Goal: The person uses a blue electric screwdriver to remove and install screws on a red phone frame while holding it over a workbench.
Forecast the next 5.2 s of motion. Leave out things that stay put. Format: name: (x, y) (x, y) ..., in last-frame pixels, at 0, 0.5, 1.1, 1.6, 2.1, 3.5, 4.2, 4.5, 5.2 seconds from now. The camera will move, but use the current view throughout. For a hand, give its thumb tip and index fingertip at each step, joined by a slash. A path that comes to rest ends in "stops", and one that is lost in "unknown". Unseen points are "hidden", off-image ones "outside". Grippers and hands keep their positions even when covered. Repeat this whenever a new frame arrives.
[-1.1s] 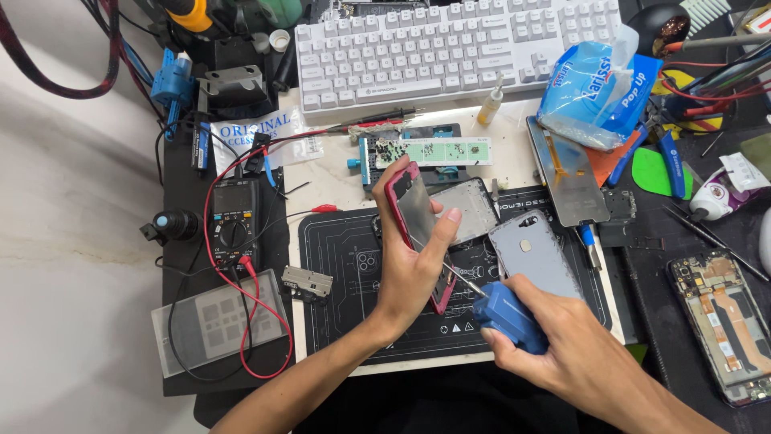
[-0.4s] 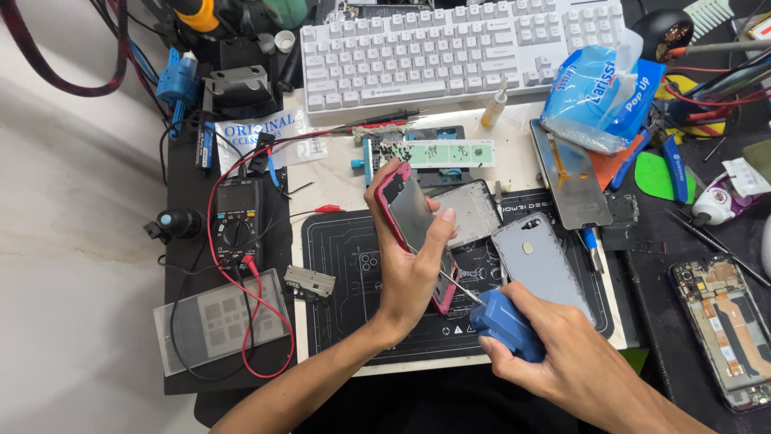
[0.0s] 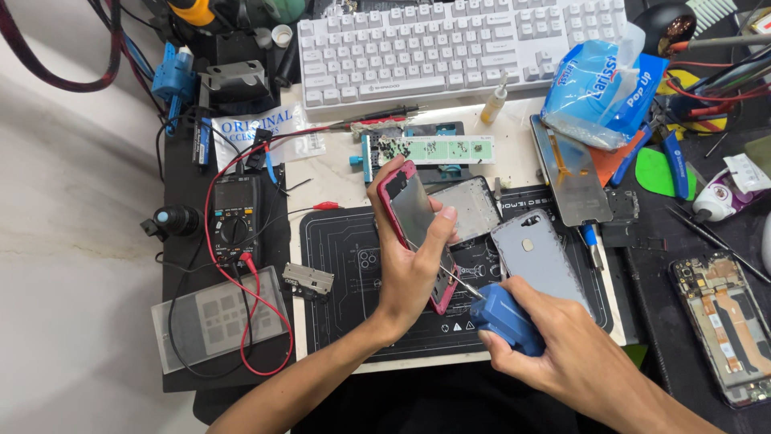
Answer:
red phone frame: (417, 234) (420, 236) (435, 249) (430, 245) (428, 244) (418, 240) (405, 234) stops
blue electric screwdriver: (507, 319) (521, 324) (533, 318) (532, 321) (532, 322) (523, 325) (498, 335) stops
left hand: (448, 215)/(405, 167) (456, 219)/(417, 162) (409, 198)/(443, 163) (404, 198)/(434, 163) (402, 198)/(431, 162) (388, 193)/(416, 157) (358, 197)/(405, 177) (357, 200)/(386, 155) (358, 201)/(387, 154)
right hand: (481, 343)/(501, 303) (501, 349)/(519, 311) (511, 342)/(536, 298) (511, 346)/(537, 306) (513, 349)/(540, 311) (503, 352)/(526, 306) (478, 358)/(495, 326) (471, 354)/(491, 325) (476, 358)/(492, 324)

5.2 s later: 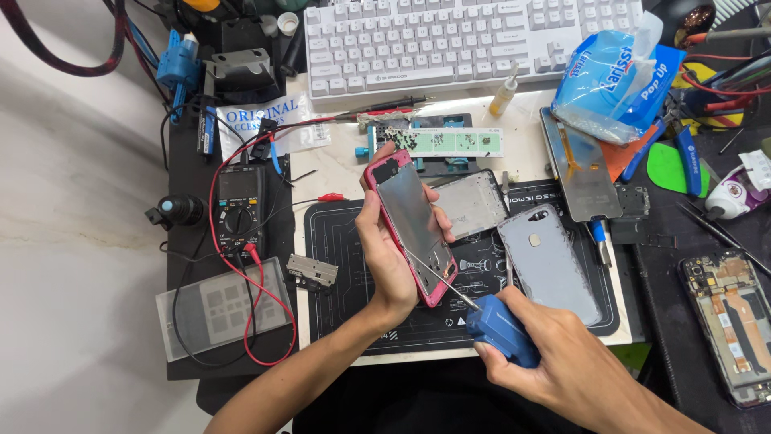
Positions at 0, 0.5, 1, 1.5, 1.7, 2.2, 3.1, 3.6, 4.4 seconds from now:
red phone frame: (411, 227) (416, 232) (427, 241) (434, 246) (428, 242) (433, 245) (517, 265) (680, 271) (688, 290)
blue electric screwdriver: (504, 330) (502, 326) (500, 318) (502, 315) (500, 320) (497, 312) (592, 285) (745, 291) (744, 309)
left hand: (364, 193)/(393, 145) (368, 197)/(401, 151) (379, 206)/(416, 163) (385, 206)/(423, 162) (377, 205)/(415, 161) (385, 208)/(421, 163) (524, 217)/(538, 202) (658, 177)/(649, 178) (611, 191)/(595, 195)
right hand: (482, 354)/(498, 320) (482, 348)/(499, 315) (475, 340)/(490, 301) (476, 332)/(487, 297) (474, 340)/(486, 309) (475, 333)/(480, 294) (595, 248)/(530, 254) (715, 253)/(678, 242) (698, 290)/(682, 265)

